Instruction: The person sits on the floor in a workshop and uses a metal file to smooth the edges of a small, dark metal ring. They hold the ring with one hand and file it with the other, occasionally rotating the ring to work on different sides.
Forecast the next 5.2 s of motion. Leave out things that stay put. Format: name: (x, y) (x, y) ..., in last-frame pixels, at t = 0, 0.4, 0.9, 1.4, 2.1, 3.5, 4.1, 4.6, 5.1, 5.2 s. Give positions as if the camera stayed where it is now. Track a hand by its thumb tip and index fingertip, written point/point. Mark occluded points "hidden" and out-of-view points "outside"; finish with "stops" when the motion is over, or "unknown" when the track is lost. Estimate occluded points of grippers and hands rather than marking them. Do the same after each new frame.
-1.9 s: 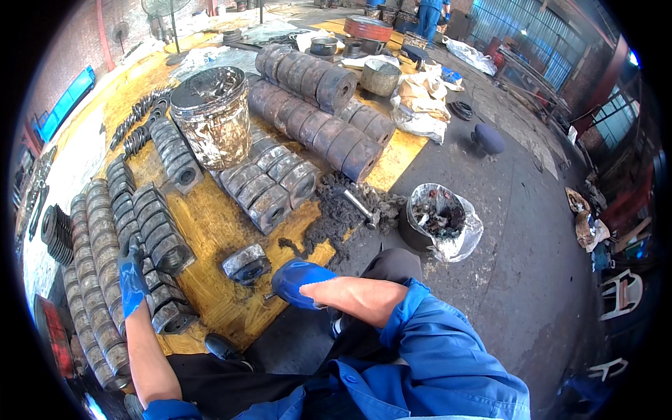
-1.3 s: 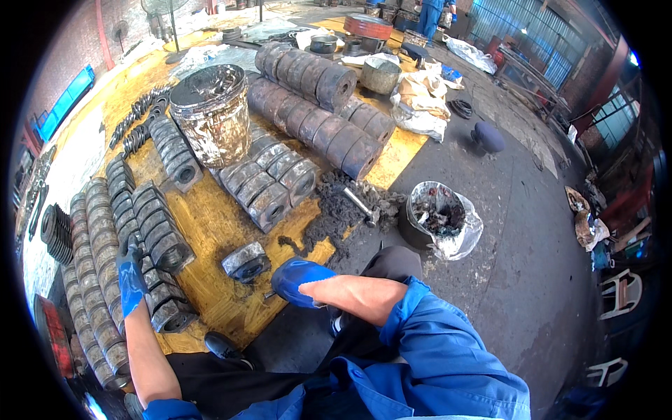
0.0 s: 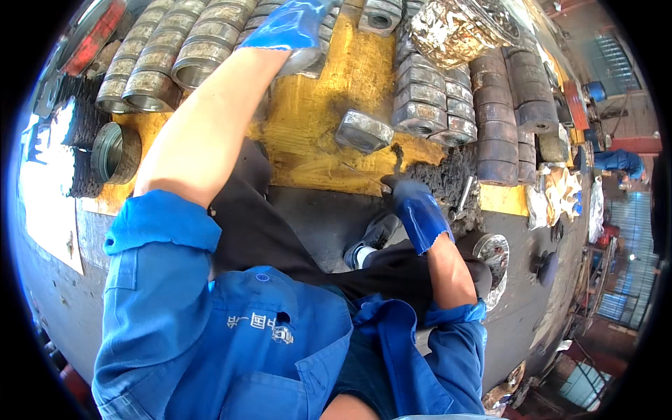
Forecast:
flat metal blade tool with T-handle: (370, 176) (381, 162) (375, 153) hidden hidden (357, 149) (361, 153) (361, 153) (361, 148) (363, 148)
left hand: outside (331, 12)/outside (345, 10)/outside (363, 114)/(369, 94) (363, 150)/(365, 142) (346, 161)/(347, 156) (339, 171)/(337, 169) (338, 168)/(336, 165) (347, 149)/(344, 143) (356, 147)/(353, 137)
right hand: (389, 193)/(388, 181) (390, 175)/(394, 166) (387, 161)/(390, 160) (385, 138)/(385, 141) (367, 159)/(369, 155) (352, 157)/(354, 154) (357, 163)/(359, 163) (354, 174)/(354, 171) (360, 155)/(360, 156) (362, 155)/(364, 154)

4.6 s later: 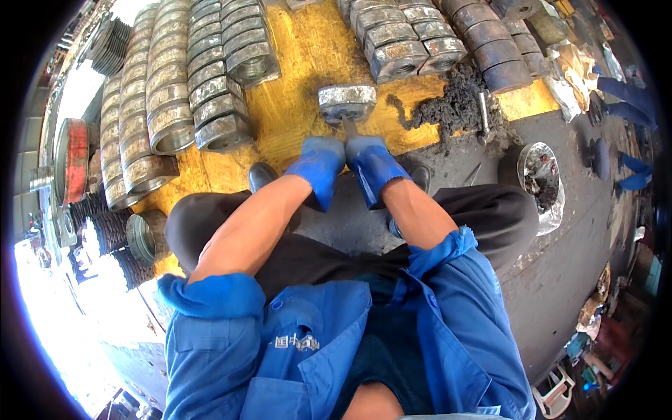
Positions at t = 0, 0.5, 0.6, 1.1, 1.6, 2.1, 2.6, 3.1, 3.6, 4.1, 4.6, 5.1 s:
flat metal blade tool with T-handle: (350, 128) (347, 123) (349, 122) (359, 117) (353, 124) (356, 121) (362, 113) (363, 108) (371, 109) hidden hidden hidden
ball-peen hammer with metal handle: (484, 115) (484, 115) (484, 115) (484, 115) (481, 126) (478, 136) (475, 145) (465, 82) (412, 122) (370, 129) (361, 133) (368, 129)
left hand: (334, 155)/(332, 151) (334, 131)/(330, 126) (340, 126)/(334, 117) (341, 123)/(342, 111) (333, 129)/(338, 120) (339, 121)/(341, 120) (337, 115)/(336, 116) (352, 107)/(345, 106) (348, 111)/(347, 108) (338, 113)/(336, 112) (337, 122)/(334, 117) (355, 125)/(359, 111)
right hand: (353, 151)/(354, 147) (349, 131)/(351, 131) (350, 130)/(353, 127) (402, 88)/(407, 76) (464, 87)/(471, 78) (475, 106)/(481, 95) (483, 145)/(490, 137) (483, 107)/(479, 111) (395, 152)/(387, 141) (360, 152)/(363, 148) (356, 156)/(358, 159) (369, 155)/(368, 159)

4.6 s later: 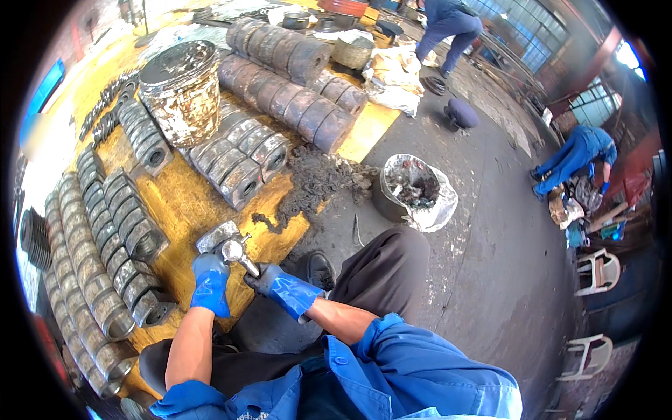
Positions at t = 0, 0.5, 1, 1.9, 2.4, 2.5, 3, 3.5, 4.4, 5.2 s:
ball-peen hammer with metal handle: (242, 259) (249, 253) (243, 258) (251, 260) (265, 255) (267, 258) (268, 262) (265, 266) (272, 244) (273, 249)
left hand: (221, 261)/(218, 257) (235, 256)/(232, 243) (230, 260)/(223, 254) (226, 259)/(224, 255) (229, 260)/(230, 259) (238, 257)/(239, 255) (237, 261)/(235, 259) (233, 260)/(233, 263) (244, 266)/(237, 265) (232, 253)/(231, 254)
right hand: (245, 280)/(250, 280) (256, 272)/(259, 275) (256, 280)/(256, 280) (250, 274)/(253, 270) (259, 275)/(261, 271) (266, 275)/(268, 271) (263, 279)/(266, 276) (261, 282)/(263, 277) (274, 273)/(275, 271) (266, 275)/(266, 270)

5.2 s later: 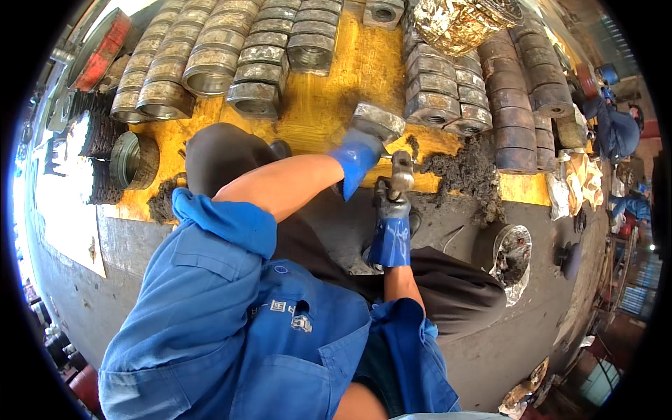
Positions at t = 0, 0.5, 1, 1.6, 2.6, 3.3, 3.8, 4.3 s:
square metal bearing block: (378, 123) (378, 123) (378, 123) (378, 123) (376, 120) (364, 122) (365, 119) (357, 141)
flat metal blade tool with T-handle: (385, 154) (360, 150) (360, 157) (374, 154) (506, 86) (524, 112) (519, 108) (515, 112)
ball-peen hammer with metal handle: (401, 175) (397, 178) (424, 200) (481, 193) stops
left hand: (373, 141)/(367, 140) (345, 156)/(344, 154) (342, 166)/(341, 165) (354, 170)/(353, 164) (356, 112)/(366, 125) (360, 123)/(372, 129) (365, 127)/(379, 120) (345, 146)/(357, 145)
right hand: (377, 186)/(380, 183) (379, 184)/(382, 182) (440, 192)/(436, 194) (373, 175)/(376, 158) (513, 113)/(497, 106) (526, 135)/(504, 133) (523, 130)/(505, 126) (528, 138)/(511, 133)

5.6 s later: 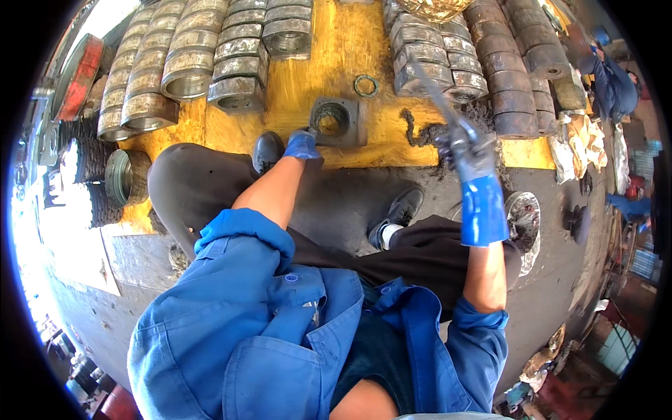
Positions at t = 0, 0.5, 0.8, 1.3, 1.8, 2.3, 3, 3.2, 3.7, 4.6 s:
flat metal blade tool with T-handle: (436, 97) (355, 157) (357, 152) (357, 131) (362, 125) (367, 153) (369, 130) (365, 154) (353, 162) (371, 140)
left hand: (314, 128)/(309, 134) (317, 153)/(312, 148) (314, 151)/(312, 145) (315, 155)/(313, 146) (315, 151)/(313, 149) (314, 152)/(312, 147) (318, 150)/(314, 147) stops
right hand: (453, 129)/(452, 118) (371, 183)/(367, 170) (363, 175)/(365, 167) (363, 150)/(366, 147) (369, 142)/(377, 143) (378, 178)/(377, 165) (371, 146)/(378, 149) (374, 184)/(379, 186) (364, 200)/(369, 200) (384, 142)/(369, 129)

